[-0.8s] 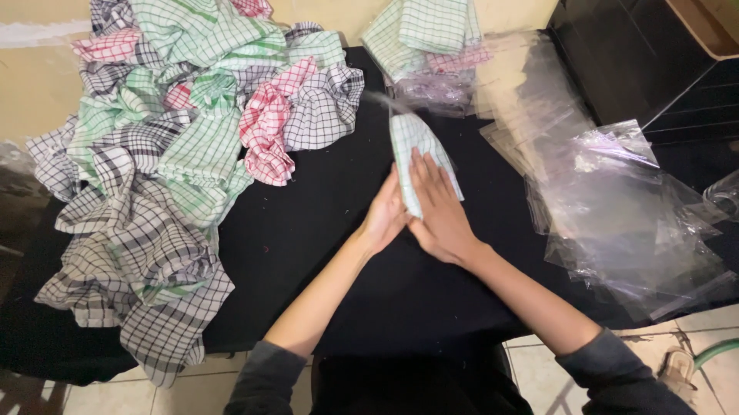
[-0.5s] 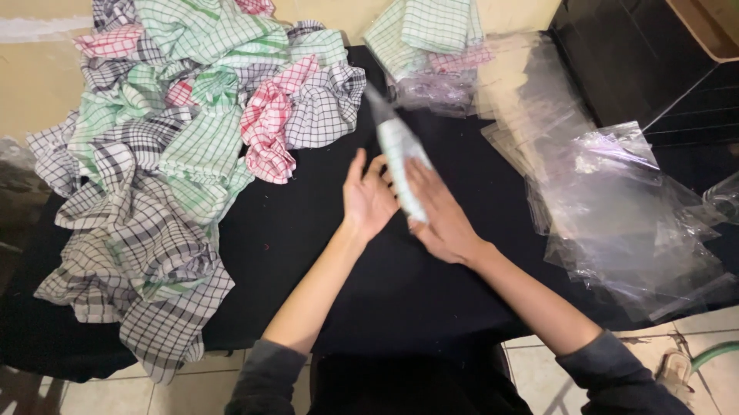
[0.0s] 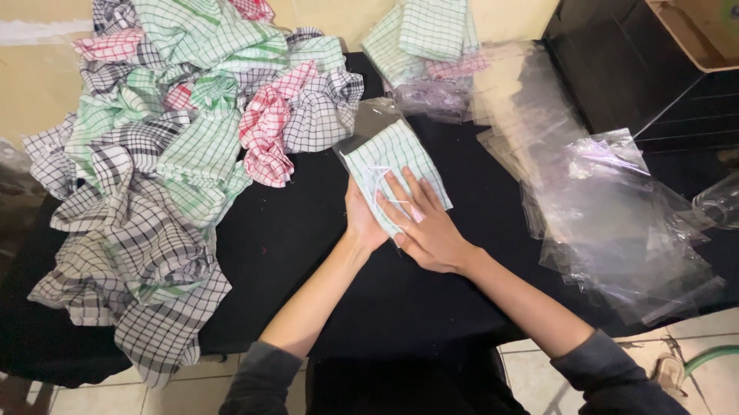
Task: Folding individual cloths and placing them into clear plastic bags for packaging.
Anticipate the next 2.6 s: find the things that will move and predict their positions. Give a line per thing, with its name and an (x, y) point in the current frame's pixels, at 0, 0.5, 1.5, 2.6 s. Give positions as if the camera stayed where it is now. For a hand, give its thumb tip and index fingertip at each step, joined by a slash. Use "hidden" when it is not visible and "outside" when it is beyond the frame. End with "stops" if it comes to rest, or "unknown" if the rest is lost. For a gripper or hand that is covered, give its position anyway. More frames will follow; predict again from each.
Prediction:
green striped cloth in clear plastic bag: (395, 175) (397, 176) (410, 190) (418, 21)
left hand: (359, 162)/(389, 156) (370, 162)/(404, 158) (379, 169)/(377, 152) (369, 169)/(357, 157)
right hand: (392, 236)/(375, 199) (396, 223)/(377, 189) (462, 152)/(439, 170) (452, 31)/(459, 26)

